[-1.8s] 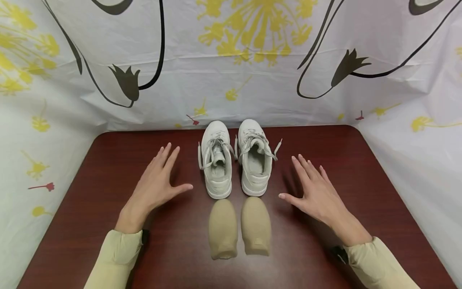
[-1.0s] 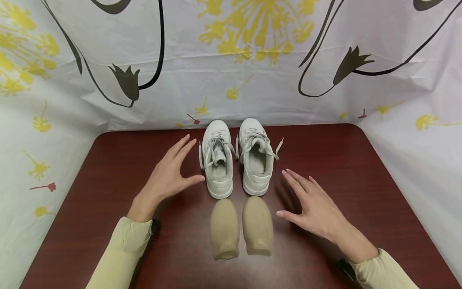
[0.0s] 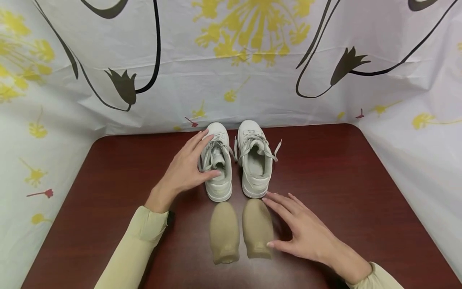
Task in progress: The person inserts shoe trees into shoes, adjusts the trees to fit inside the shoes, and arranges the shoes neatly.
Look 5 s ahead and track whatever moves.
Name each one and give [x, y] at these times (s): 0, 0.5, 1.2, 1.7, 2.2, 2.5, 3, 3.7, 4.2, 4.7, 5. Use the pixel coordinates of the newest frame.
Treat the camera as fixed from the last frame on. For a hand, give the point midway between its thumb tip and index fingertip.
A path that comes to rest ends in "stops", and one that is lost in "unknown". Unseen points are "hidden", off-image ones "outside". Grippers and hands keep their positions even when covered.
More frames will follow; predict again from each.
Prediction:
left hand: [221, 154] [227, 154] [241, 156] [249, 157] [251, 157] [252, 157] [253, 155] [253, 155] [255, 153] stops
right hand: [269, 222] [266, 233] [260, 241] [258, 243] [258, 241] [257, 240] [257, 238] [257, 239] [259, 240] [263, 238] [267, 235]

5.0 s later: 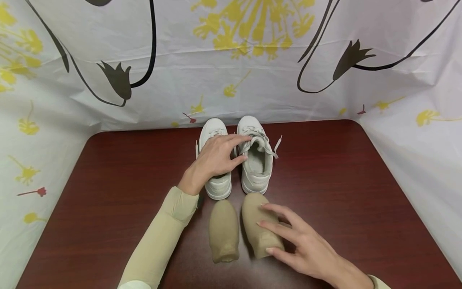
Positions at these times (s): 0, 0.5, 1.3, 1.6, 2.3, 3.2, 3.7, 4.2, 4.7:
tan foam shoe tree: [261, 225] [266, 221] [276, 199] [275, 191] [272, 178] [266, 172] [266, 169] [262, 166] [263, 166]
right hand: [267, 236] [273, 234] [285, 212] [284, 200] [281, 182] [276, 173] [273, 167] [270, 164] [267, 167]

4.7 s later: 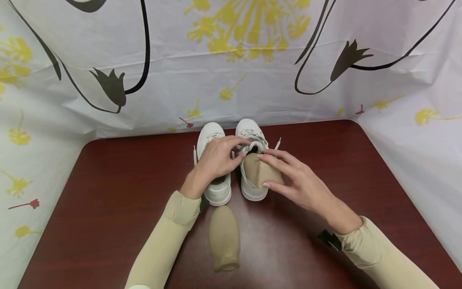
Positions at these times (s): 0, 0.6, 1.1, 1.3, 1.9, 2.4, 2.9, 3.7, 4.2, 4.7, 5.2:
tan foam shoe tree: [261, 170] [260, 168] [258, 166] [257, 165] [257, 164] [257, 163] [257, 162] stops
right hand: [266, 172] [266, 168] [263, 166] [263, 164] [263, 163] [262, 161] [262, 159] stops

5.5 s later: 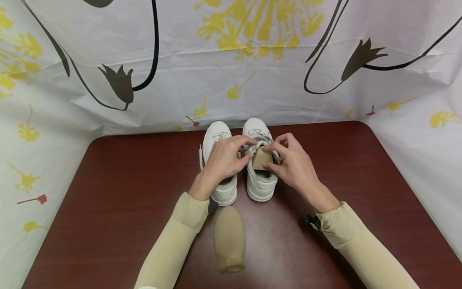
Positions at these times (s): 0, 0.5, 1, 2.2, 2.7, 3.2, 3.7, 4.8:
left hand: [258, 148] [259, 149] [259, 148] [259, 148] [259, 148] [253, 147] [244, 148] [232, 148]

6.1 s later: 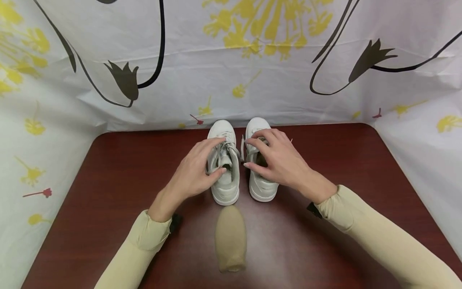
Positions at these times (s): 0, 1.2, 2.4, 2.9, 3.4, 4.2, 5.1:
left hand: [229, 155] [230, 171] [227, 191] [229, 195] [232, 202] [232, 213] [239, 243]
right hand: [250, 154] [231, 155] [231, 148] [233, 145] [233, 145] [236, 146] [237, 148]

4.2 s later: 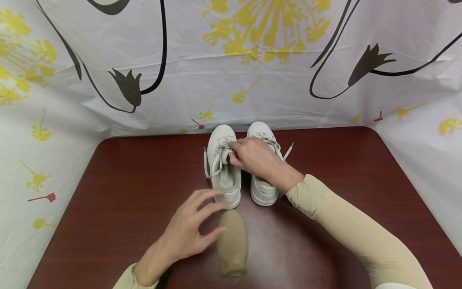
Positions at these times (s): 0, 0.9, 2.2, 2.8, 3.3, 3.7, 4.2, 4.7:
left hand: [232, 217] [240, 246] [242, 262] [243, 253] unknown

